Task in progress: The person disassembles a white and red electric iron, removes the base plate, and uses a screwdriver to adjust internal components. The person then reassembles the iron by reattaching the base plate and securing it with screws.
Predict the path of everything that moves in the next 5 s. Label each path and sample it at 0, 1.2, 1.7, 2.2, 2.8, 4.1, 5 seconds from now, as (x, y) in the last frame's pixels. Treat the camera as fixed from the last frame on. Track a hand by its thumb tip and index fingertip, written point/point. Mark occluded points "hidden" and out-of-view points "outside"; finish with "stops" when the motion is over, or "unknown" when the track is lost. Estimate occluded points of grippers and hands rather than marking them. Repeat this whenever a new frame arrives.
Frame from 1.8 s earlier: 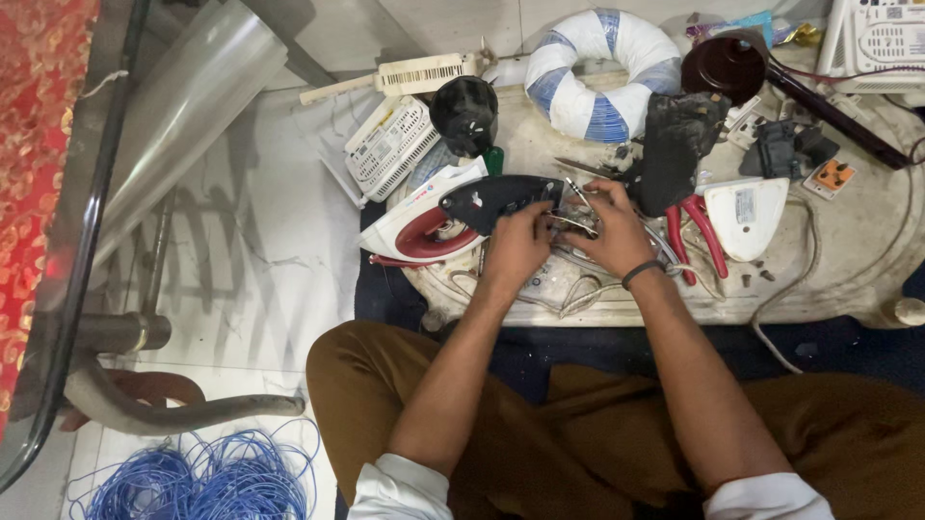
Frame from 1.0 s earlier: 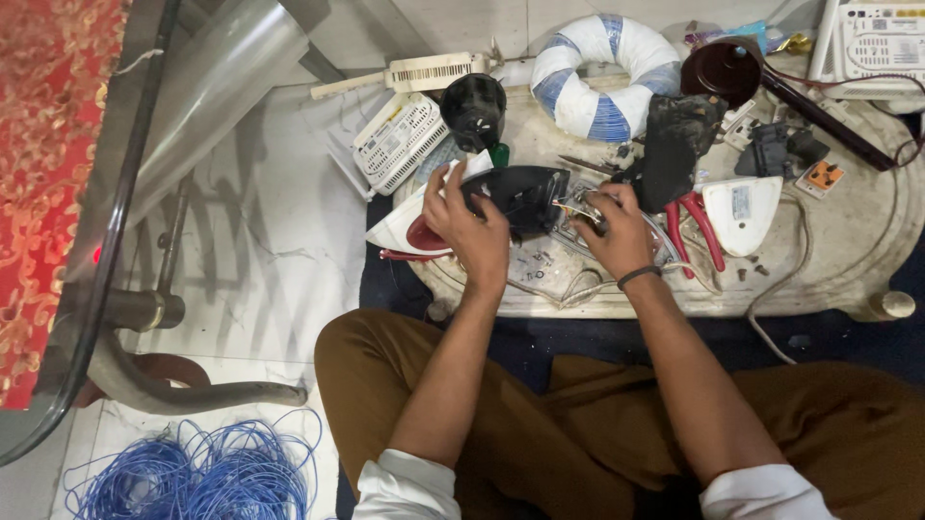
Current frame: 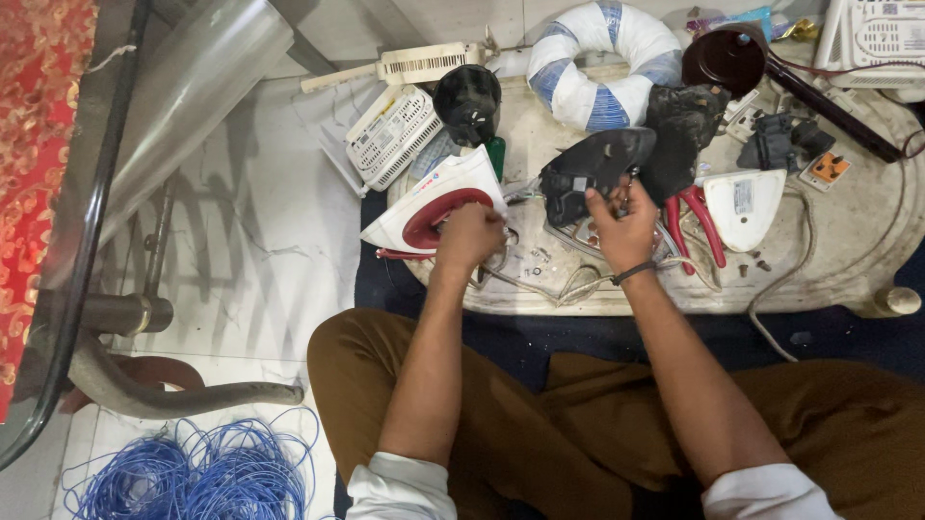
dark plastic iron base cover: (593, 170) (612, 172) (584, 176) (535, 177) (528, 180) (530, 181) (549, 191)
metal iron soleplate: (600, 234) (600, 234) (600, 234) (600, 234) (600, 234) (600, 234) (613, 197)
small screwdriver with green end: (630, 181) (639, 188) (604, 202) (570, 211) (544, 264) (535, 258) (579, 207)
left hand: (505, 222)/(504, 217) (509, 250)/(517, 242) (536, 207)/(538, 182) (535, 207)/(526, 179) (529, 205)/(519, 183) (533, 200)/(523, 188) (548, 211)/(542, 177)
right hand: (589, 197)/(600, 195) (615, 179)/(613, 179) (572, 201)/(587, 187) (549, 221)/(548, 205) (542, 279)/(538, 270) (535, 273)/(538, 258) (566, 251)/(594, 178)

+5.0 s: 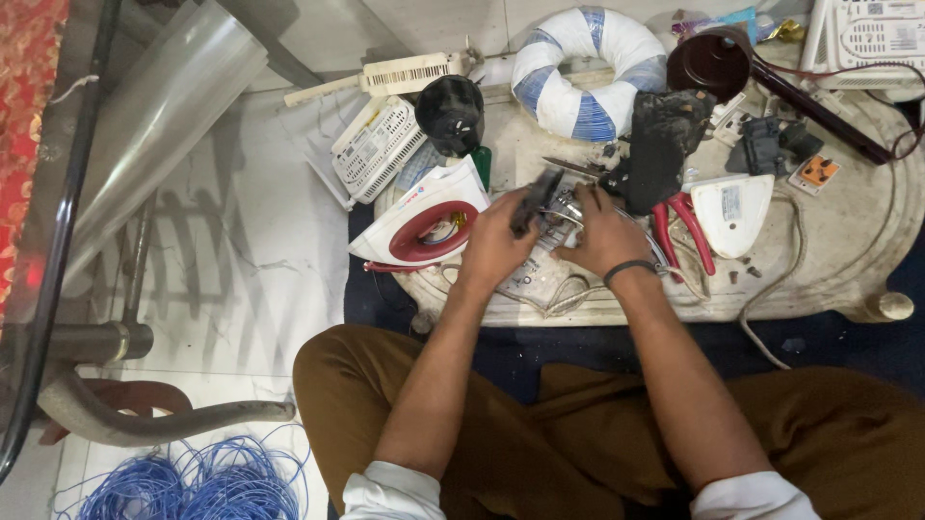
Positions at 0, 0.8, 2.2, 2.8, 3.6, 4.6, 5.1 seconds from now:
dark plastic iron base cover: (536, 199) (632, 192) (715, 160) (722, 160) (703, 169) (650, 181) (600, 195)
white and red iron housing: (425, 221) (447, 216) (595, 207) (556, 169) (514, 180) (499, 155) (462, 166)
metal iron soleplate: (585, 224) (597, 242) hidden hidden hidden hidden hidden
left hand: (536, 220)/(529, 185) (478, 209)/(438, 149) (577, 208)/(545, 169) (535, 200)/(501, 163) (488, 192)/(459, 157) (484, 180)/(443, 154) (458, 188)/(454, 185)
right hand: (557, 259)/(582, 184) (577, 236)/(601, 203) (668, 190)/(657, 164) (651, 204)/(660, 182) (620, 220)/(637, 174) (564, 220)/(575, 193) (525, 234)/(535, 207)

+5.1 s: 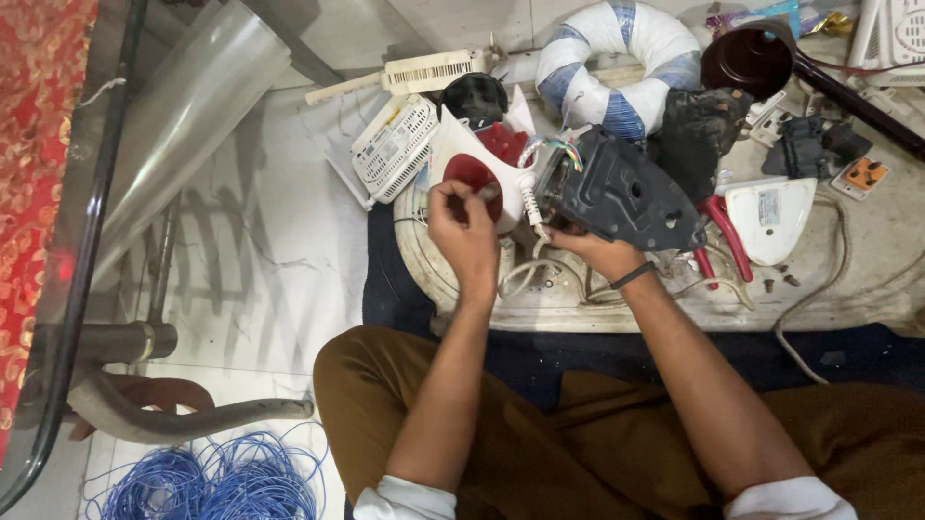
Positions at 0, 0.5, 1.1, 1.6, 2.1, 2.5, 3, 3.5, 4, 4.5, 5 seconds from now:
dark plastic iron base cover: (624, 195) (621, 197) (611, 187) (552, 137) (554, 135) (556, 135) (559, 137) (561, 137) (572, 136) stops
white and red iron housing: (480, 166) (472, 171) (454, 179) (404, 192) (404, 192) (405, 192) (409, 191) stops
small screwdriver with green end: hidden hidden hidden (652, 182) (648, 192) (704, 157) (628, 185) (629, 183) (630, 182) (655, 183) (680, 184)
brown sandpaper strip: hidden hidden hidden (612, 193) (612, 193) (612, 193) (612, 193) (612, 193) (625, 196) (647, 174) (660, 188)
dirty black rag: (697, 137) (697, 137) (697, 137) (697, 137) (697, 137) (699, 127) (700, 136) (736, 126) (720, 132) stops
left hand: (475, 189)/(471, 185) (557, 213)/(526, 168) (541, 194)/(516, 171) (473, 177)/(449, 151) (469, 178)/(451, 154) (472, 176)/(452, 153) (476, 176)/(459, 155) (484, 175)/(464, 152) stops
right hand: (544, 235)/(555, 207) (545, 233)/(549, 215) (543, 236)/(550, 207) (616, 201)/(620, 182) (634, 196)/(630, 183) (680, 162)/(683, 155) (626, 200)/(625, 177) (671, 170)/(687, 143) (634, 207)/(639, 176) (661, 181)/(668, 164) (652, 209)/(662, 203)

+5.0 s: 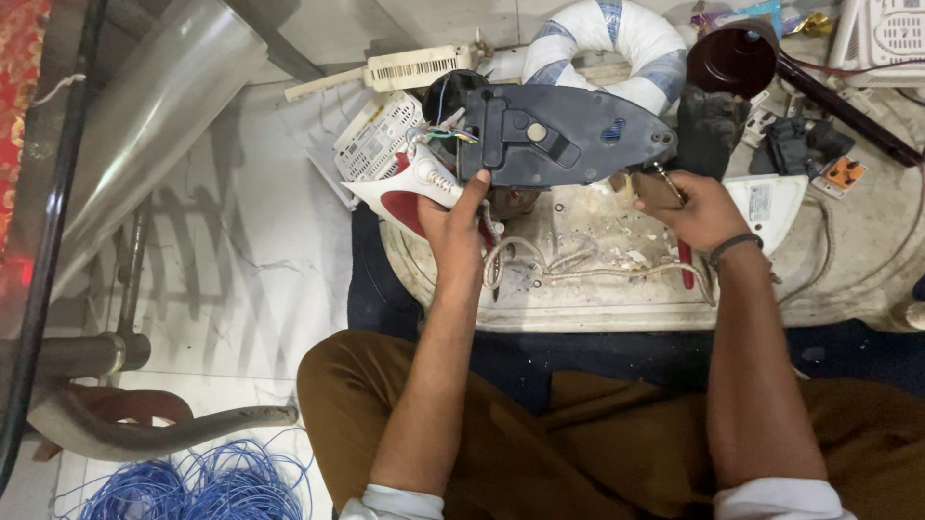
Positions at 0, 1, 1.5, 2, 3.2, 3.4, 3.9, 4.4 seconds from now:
dark plastic iron base cover: (564, 136) (568, 137) (569, 135) (577, 139) (592, 173) (596, 174) (581, 176) (565, 186)
white and red iron housing: (406, 189) (408, 189) (408, 188) (413, 190) (459, 182) stops
small screwdriver with green end: (671, 186) (645, 223) (654, 244) (705, 188) (684, 215) (684, 212) (665, 214) (618, 213)
brown sandpaper strip: (653, 191) (636, 240) (635, 258) (688, 178) (702, 174) (713, 168) (662, 178) (614, 198)
left hand: (483, 174)/(464, 156) (487, 174)/(463, 153) (490, 174)/(469, 156) (497, 176)/(473, 157) (556, 196)/(519, 164) (555, 202)/(522, 166) (553, 213)/(523, 176) (535, 217)/(516, 177)
right hand: (642, 211)/(652, 205) (648, 253)/(646, 247) (641, 277)/(653, 257) (664, 181)/(654, 185) (640, 188)/(631, 178) (644, 185)/(640, 173) (620, 201)/(619, 209) (592, 214)/(592, 215)

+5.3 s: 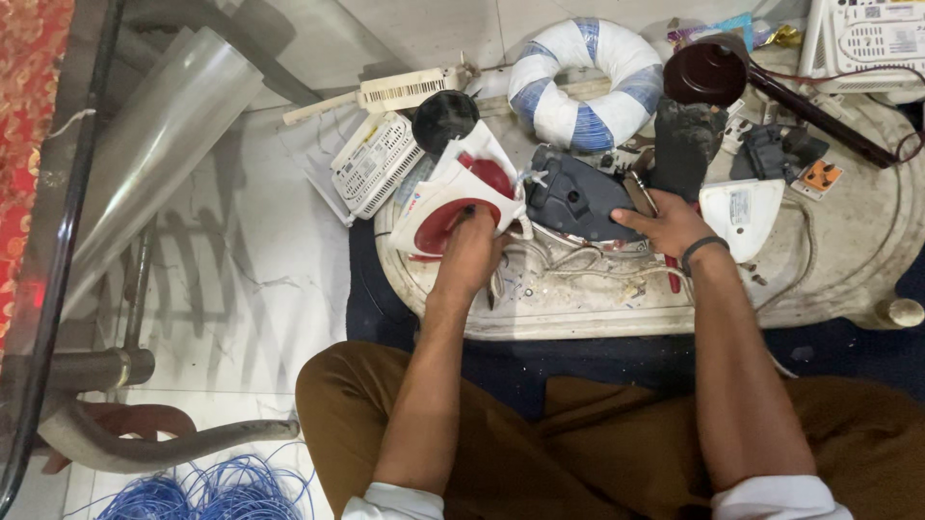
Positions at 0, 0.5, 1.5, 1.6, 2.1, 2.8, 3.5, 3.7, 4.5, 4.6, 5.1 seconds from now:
dark plastic iron base cover: (581, 198) (580, 200) (579, 198) (583, 198) (575, 204) (530, 187) (524, 184) (526, 186) (515, 186) stops
white and red iron housing: (455, 195) (440, 196) (428, 219) (424, 220) (422, 235) stops
metal iron soleplate: (600, 246) (593, 246) (580, 221) stops
small screwdriver with green end: (642, 194) (641, 196) (653, 186) (657, 184) (655, 177) (580, 222) (534, 256) (525, 271) (598, 219) (608, 212) (661, 175)
brown sandpaper strip: (636, 195) (635, 196) (642, 188) (646, 186) (641, 169) (571, 228) (537, 268) (529, 281) (595, 222) (619, 197) (659, 166)
left hand: (505, 239)/(487, 211) (483, 231)/(473, 211) (501, 230)/(487, 229) (516, 227)/(504, 219) (560, 254)/(558, 182) (519, 209)/(512, 181) (517, 206)/(502, 202) (518, 208)/(503, 202) (511, 205)/(497, 203) stops
right hand: (612, 215)/(624, 213) (611, 220)/(634, 218) (615, 213)/(647, 206) (618, 210)/(643, 194) (615, 194)/(599, 186) (558, 243)/(575, 235) (546, 274)/(545, 259) (525, 282)/(529, 271) (592, 237)/(602, 213) (610, 215)/(627, 187) (646, 193)/(671, 186)

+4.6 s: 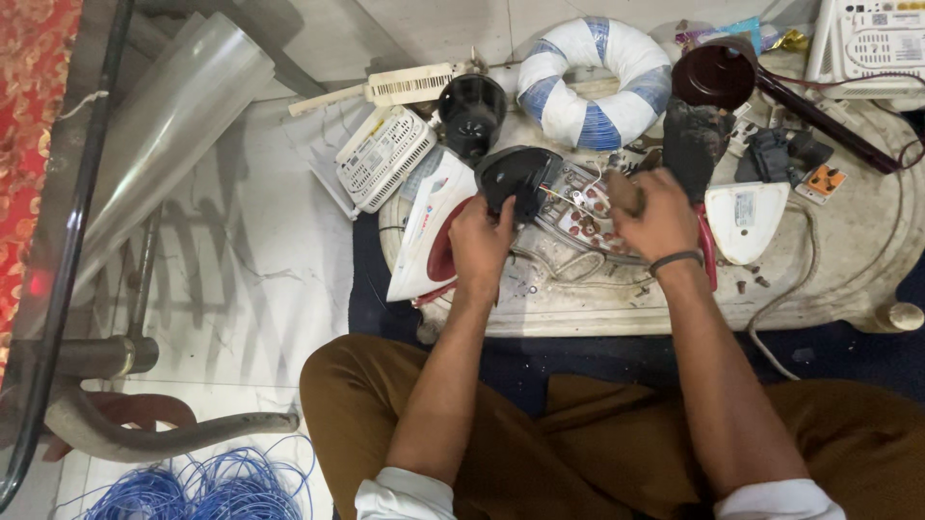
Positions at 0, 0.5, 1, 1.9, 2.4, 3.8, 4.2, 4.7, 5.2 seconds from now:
small screwdriver with green end: (610, 208) (664, 171) (676, 172) (681, 169) (677, 169) (689, 161) (612, 203) (604, 201) (609, 192)
brown sandpaper strip: (623, 192) (662, 162) (668, 164) (668, 164) (664, 165) (607, 162) stops
left hand: (513, 198)/(499, 198) (515, 198)/(501, 197) (516, 200)/(502, 198) (516, 200)/(502, 203) (516, 199)/(501, 204) (514, 199)/(498, 201) (515, 199)/(495, 200) (497, 193)/(429, 160) (538, 213)/(539, 188)
right hand: (612, 210)/(630, 183) (649, 189)/(673, 182) (645, 186)/(642, 198) (639, 186)/(647, 189) (639, 182)/(643, 186) (678, 164)/(679, 152) (600, 199)/(594, 186) (590, 208)/(594, 199) (594, 204)/(599, 196)

